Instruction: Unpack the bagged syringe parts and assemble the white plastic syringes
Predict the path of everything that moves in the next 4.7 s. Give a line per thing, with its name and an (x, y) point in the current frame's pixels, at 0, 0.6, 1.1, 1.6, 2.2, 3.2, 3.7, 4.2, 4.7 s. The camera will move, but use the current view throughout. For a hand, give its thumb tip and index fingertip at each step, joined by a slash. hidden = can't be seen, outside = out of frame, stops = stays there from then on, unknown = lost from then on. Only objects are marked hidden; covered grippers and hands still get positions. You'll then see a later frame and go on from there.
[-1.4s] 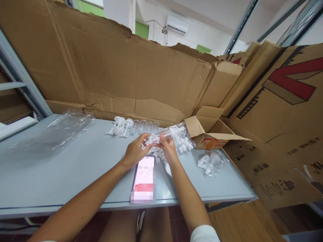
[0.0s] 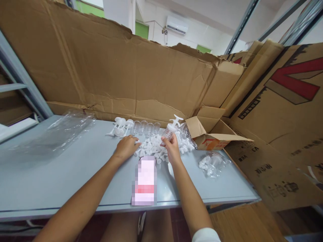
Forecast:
clear syringe barrel: (169, 133) (154, 139) (151, 144) (157, 143) (164, 138) (174, 132) (172, 133) (167, 141) (156, 147)
white syringe plunger: (175, 123) (152, 126) (144, 135) (139, 132) (142, 149) (150, 130) (146, 133) (142, 131) (149, 127)
left hand: (140, 143)/(139, 142) (142, 132)/(149, 129) (146, 135)/(149, 132) (136, 127)/(138, 126) (147, 142)/(153, 145) (143, 134)/(142, 127) (142, 134)/(143, 128) (140, 132)/(139, 125) (143, 130)/(144, 129)
right hand: (164, 137)/(166, 134) (157, 142)/(153, 143) (145, 150)/(147, 146) (151, 147)/(153, 146) (167, 139)/(156, 137) (176, 133)/(170, 126) (174, 134)/(164, 131) (170, 146)/(159, 143) (153, 156)/(148, 143)

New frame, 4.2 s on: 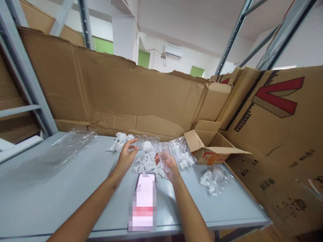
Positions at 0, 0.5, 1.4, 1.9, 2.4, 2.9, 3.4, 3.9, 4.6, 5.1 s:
clear syringe barrel: (165, 155) (154, 162) (158, 157) (159, 151) (158, 143) (146, 137) (147, 136) (147, 136) hidden hidden
white syringe plunger: (141, 146) (148, 143) (124, 137) stops
clear plastic parts bag: (181, 153) (181, 153) (181, 153) (181, 153) (181, 153) (179, 152) (173, 144) (163, 147) (154, 151) (158, 153)
white and clear plastic syringe: hidden hidden hidden hidden hidden hidden (174, 147) (163, 152) (154, 157) (154, 156)
bunch of small white nozzles: (186, 161) (186, 161) (186, 161) (186, 161) (186, 161) (184, 162) (180, 156) (175, 160) (173, 160) (176, 160)
left hand: (140, 148)/(138, 141) (142, 145)/(144, 144) (123, 142)/(124, 141) (151, 160)/(153, 148) (153, 149)/(155, 139) (145, 140)/(145, 133) (157, 147)/(157, 140) (150, 157)/(152, 154) (135, 145)/(136, 140) (136, 149)/(140, 147)
right hand: (168, 160)/(157, 158) (152, 171)/(147, 158) (152, 163)/(152, 153) (162, 151)/(160, 144) (164, 151)/(166, 144) (186, 157)/(190, 158) (185, 147)/(186, 146) (180, 147)/(181, 141) (178, 149)/(177, 144) (180, 150)/(180, 145)

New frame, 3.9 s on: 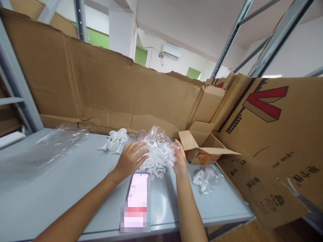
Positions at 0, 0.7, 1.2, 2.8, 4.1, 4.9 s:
clear plastic parts bag: (159, 147) (150, 151) (153, 152) (162, 146) (158, 143) (166, 140)
white and clear plastic syringe: (158, 151) (149, 157) (150, 156) (108, 165) (104, 166) (104, 166)
bunch of small white nozzles: (170, 159) (168, 160) (171, 160) (178, 159) (172, 158) (182, 143)
left hand: (145, 157)/(148, 154) (130, 145)/(131, 139) (131, 148)/(135, 146) (94, 169)/(95, 167) (142, 135)/(140, 134) (146, 157)/(147, 151)
right hand: (175, 147)/(176, 141) (173, 149)/(173, 144) (175, 150)/(175, 145) (185, 148)/(186, 144) (180, 149)/(176, 145) (179, 149)/(177, 140)

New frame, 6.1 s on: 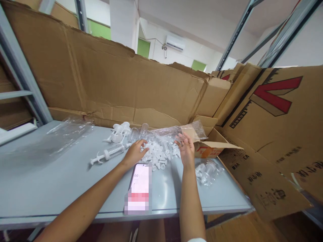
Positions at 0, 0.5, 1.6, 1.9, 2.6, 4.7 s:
clear plastic parts bag: (176, 135) (173, 132) (154, 175) (144, 177) (155, 156) (66, 136)
left hand: (148, 148)/(147, 144) (147, 141)/(149, 141) (146, 139)/(145, 140) (147, 140)/(144, 143) (145, 138)/(144, 141) (49, 137)/(45, 138)
right hand: (186, 140)/(185, 134) (183, 139)/(182, 137) (164, 145)/(163, 147) (166, 142)/(167, 146) (168, 140)/(167, 147) (163, 143)/(160, 145)

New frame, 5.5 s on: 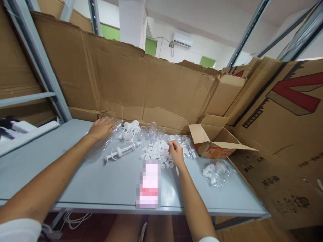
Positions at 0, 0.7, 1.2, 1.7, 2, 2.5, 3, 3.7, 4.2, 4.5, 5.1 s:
clear plastic parts bag: (101, 139) (92, 140) (94, 140) stops
clear plastic parts bag: (218, 173) (218, 173) (215, 177) (199, 172) (188, 169) (168, 157) (162, 154) (167, 161) (166, 166) (168, 165) (171, 152)
white and clear plastic syringe: hidden hidden hidden hidden (186, 165) (166, 154) (161, 150) (165, 157) (165, 164) (163, 163) (128, 141)
bunch of small white nozzles: (210, 173) (210, 173) (210, 175) (199, 181) (190, 187) (174, 170) (171, 171) (175, 176) (176, 178) (175, 176) (181, 169)
flat empty clear plastic bags: (97, 143) (89, 143) (92, 143) stops
left hand: (112, 128)/(115, 123) (114, 135)/(114, 129) (111, 126)/(108, 126) (144, 138)/(146, 135) (166, 158)/(173, 152) (155, 141)/(156, 143) (146, 138)/(147, 135) (149, 142)/(151, 146) (152, 166)/(158, 166) (151, 160)/(152, 160) (99, 148)/(98, 146)
right hand: (170, 143)/(168, 145) (175, 142)/(172, 144) (219, 166)/(227, 169) unknown

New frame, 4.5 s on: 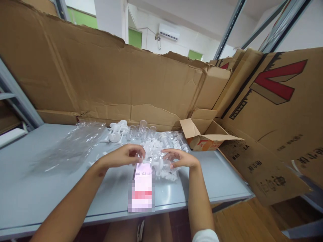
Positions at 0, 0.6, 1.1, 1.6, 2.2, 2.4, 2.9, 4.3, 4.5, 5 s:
clear plastic parts bag: (160, 164) (163, 149) (163, 148) (158, 153) (158, 130) (159, 124) (168, 130) (164, 119) (168, 120) (176, 126)
white and clear plastic syringe: (154, 163) (112, 144) (115, 160) (114, 161) (112, 163) stops
bunch of small white nozzles: (169, 174) (174, 165) (174, 164) (169, 170) (172, 144) (170, 132) (178, 133) (151, 144) stops
left hand: (141, 161)/(143, 161) (77, 156)/(75, 154) (89, 181)/(88, 177) (139, 152)/(139, 141) (147, 114)/(145, 115) (143, 115)/(142, 115) (150, 138)/(151, 137) (138, 137)/(143, 137) (140, 136)/(142, 134) (136, 205)/(142, 195)
right hand: (171, 169)/(162, 152) (177, 157)/(173, 147) (177, 154)/(174, 144) (172, 163)/(165, 151) (185, 144)/(176, 136) (181, 143)/(173, 137) (179, 137)/(184, 133) (173, 126)/(181, 120) (178, 127)/(186, 122) (184, 132)/(191, 129)

